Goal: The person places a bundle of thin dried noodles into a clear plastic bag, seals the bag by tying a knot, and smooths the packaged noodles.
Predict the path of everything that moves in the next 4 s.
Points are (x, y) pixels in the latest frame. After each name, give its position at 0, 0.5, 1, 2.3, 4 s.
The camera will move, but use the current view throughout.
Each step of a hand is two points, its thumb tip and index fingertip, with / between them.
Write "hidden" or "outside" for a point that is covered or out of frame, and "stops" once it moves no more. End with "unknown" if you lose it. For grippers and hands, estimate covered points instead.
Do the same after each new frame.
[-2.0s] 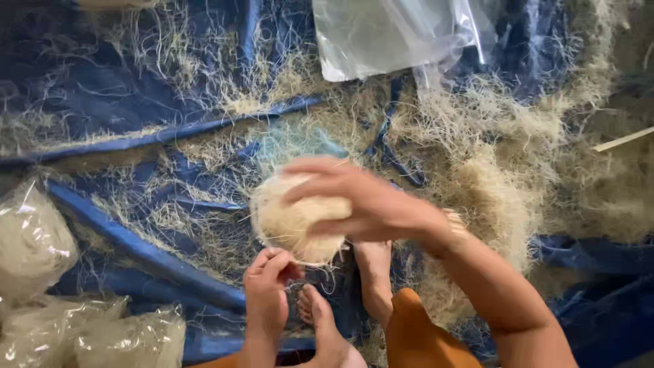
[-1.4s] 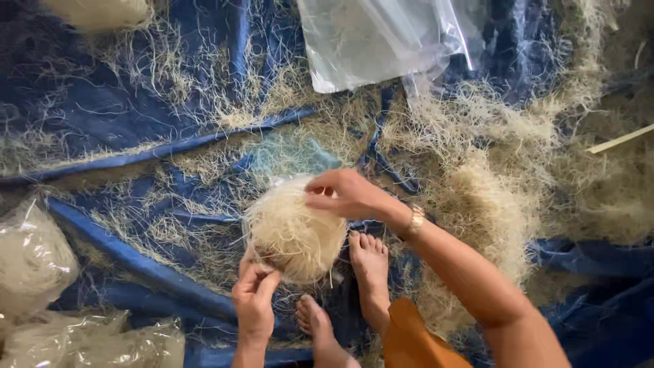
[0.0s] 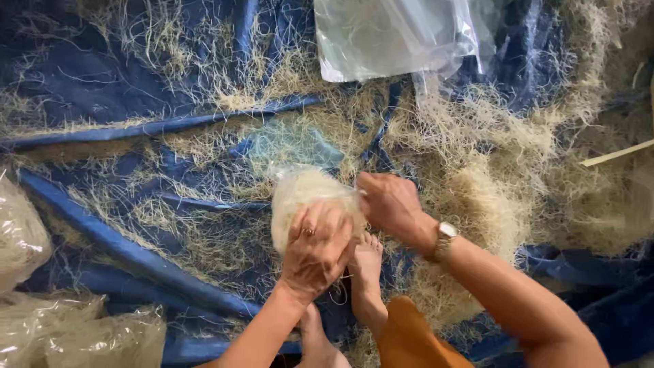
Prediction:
clear plastic bag of dried noodles: (312, 213) (313, 216) (314, 209) (327, 216) (314, 226)
left hand: (355, 244)/(350, 221) (345, 237)/(348, 221) (345, 212)/(343, 201) (291, 243)/(277, 215) (229, 257)/(232, 262)
right hand: (362, 206)/(363, 201) (374, 236)/(385, 244) (372, 228)/(382, 248) (387, 208)/(382, 224) (431, 215)/(436, 213)

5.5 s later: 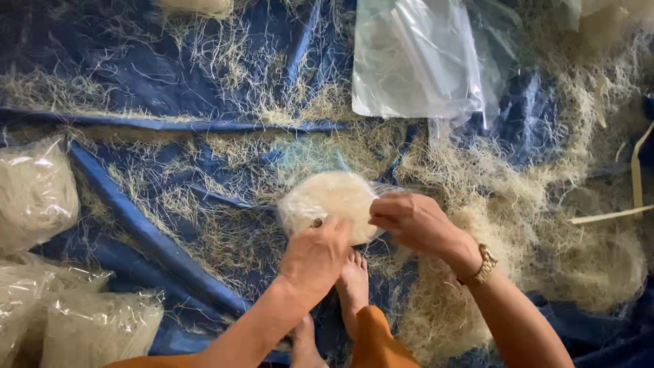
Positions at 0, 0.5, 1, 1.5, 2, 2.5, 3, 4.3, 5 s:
clear plastic bag of dried noodles: (330, 208) (338, 206) (328, 228) (321, 233) (324, 245) (337, 227) (333, 218) (321, 243) (332, 233)
left hand: (344, 243)/(344, 239) (324, 230)/(328, 213) (328, 251)/(327, 268) (296, 248)/(259, 211) (330, 256)/(336, 243) (414, 256)/(415, 229) (329, 231)/(287, 199) (285, 214)/(275, 204) (323, 247)/(287, 202)
right hand: (373, 222)/(372, 226) (375, 199)/(405, 208) (360, 239)/(372, 253) (317, 280)/(301, 256) (318, 281)/(282, 266) (384, 285)/(374, 258) (350, 258)/(364, 204) (321, 271)/(323, 237) (321, 256)/(320, 219)

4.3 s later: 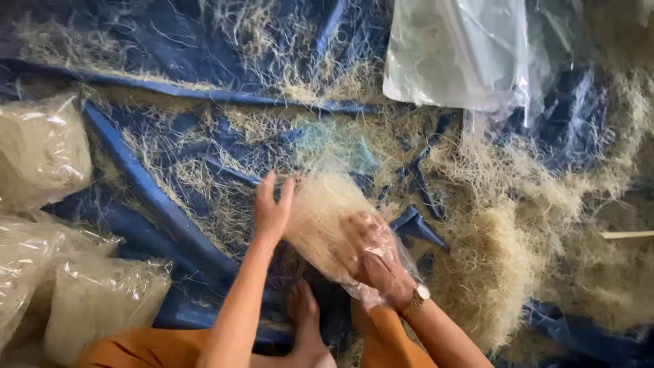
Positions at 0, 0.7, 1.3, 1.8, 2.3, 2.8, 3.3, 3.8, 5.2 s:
clear plastic bag of dried noodles: (335, 229) (347, 219) (352, 237) (350, 231) (349, 220) (365, 224) (352, 238) (356, 232) (369, 231)
left hand: (300, 195)/(290, 182) (336, 233)/(303, 182) (354, 204)/(354, 206) (348, 190)/(336, 196) (343, 213)/(339, 186) (291, 175)/(305, 183) (377, 315)/(365, 261) (414, 290)/(414, 255) (352, 255)/(322, 202)
right hand: (333, 258)/(339, 223) (333, 241)/(335, 203) (351, 264)/(339, 237) (367, 253)/(364, 222) (375, 267)/(374, 241) (378, 255)/(366, 250) (384, 316)/(366, 325) (396, 281)/(393, 261) (379, 269)/(384, 246)

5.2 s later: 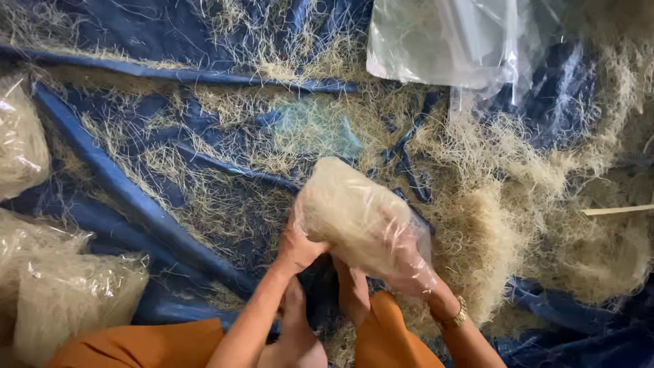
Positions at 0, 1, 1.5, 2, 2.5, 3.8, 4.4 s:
clear plastic bag of dried noodles: (356, 219) (346, 223) (353, 212) (341, 217) (341, 211) (268, 142) (280, 180)
left hand: (338, 245)/(305, 191) (317, 203)/(292, 216) (327, 208)/(310, 201) (320, 242)/(322, 200) (333, 241)/(309, 178) (178, 109)/(192, 113) (225, 179)/(248, 163)
right hand: (367, 257)/(372, 233) (353, 276)/(340, 245) (351, 275)/(337, 246) (354, 262)/(352, 249) (355, 245)/(358, 221) (352, 107)/(360, 110) (336, 168)/(363, 183)

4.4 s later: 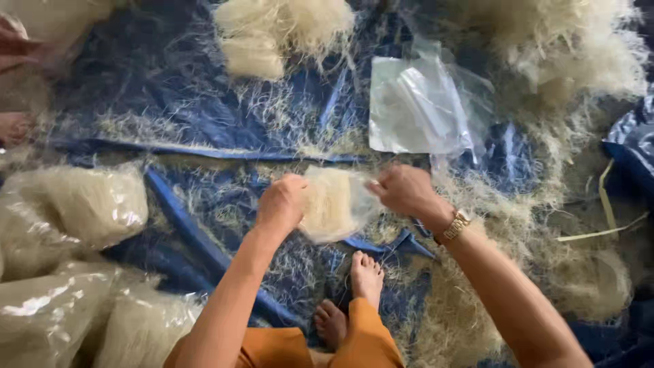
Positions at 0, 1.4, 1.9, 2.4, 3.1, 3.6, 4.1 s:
clear plastic bag of dried noodles: (329, 203) (339, 209) (343, 224) (352, 223) (353, 214) (365, 216) (366, 217)
left hand: (294, 205)/(307, 196) (310, 217)/(308, 197) (334, 231)/(337, 219) (326, 226)/(333, 213) (324, 205)/(337, 203) (334, 206)/(348, 211) (366, 234)/(357, 204)
right hand: (365, 191)/(381, 202) (369, 208)/(366, 177) (351, 216)/(345, 202) (371, 223)/(364, 206) (368, 207)/(363, 196) (381, 203)/(390, 161) (356, 197)/(345, 193)

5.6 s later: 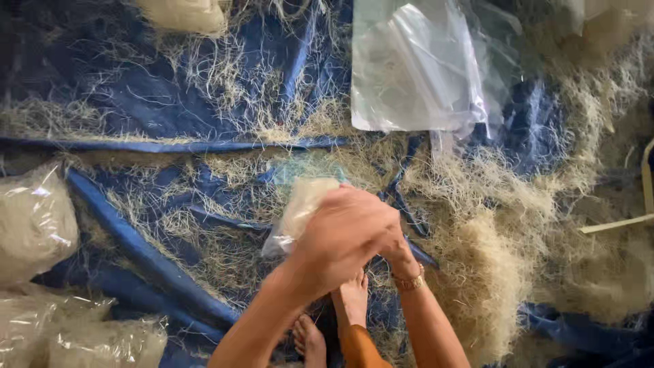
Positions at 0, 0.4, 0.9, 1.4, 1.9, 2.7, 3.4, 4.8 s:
clear plastic bag of dried noodles: (309, 217) (328, 225) (335, 237) (329, 241) (319, 243) (331, 254) (331, 256) (341, 238)
left hand: (385, 242)/(368, 228) (335, 242)/(320, 196) (341, 241)/(332, 218) (314, 236)/(329, 243) (362, 270)/(386, 255) (329, 232)/(331, 247) (343, 240)/(344, 226) (346, 214)/(348, 231)
right hand: (355, 223)/(342, 219) (359, 213)/(346, 211) (364, 208)/(353, 222) (380, 202)/(374, 216) (375, 206)/(372, 219) (367, 234)/(359, 222) (345, 223)/(342, 229) (380, 193)/(367, 198)

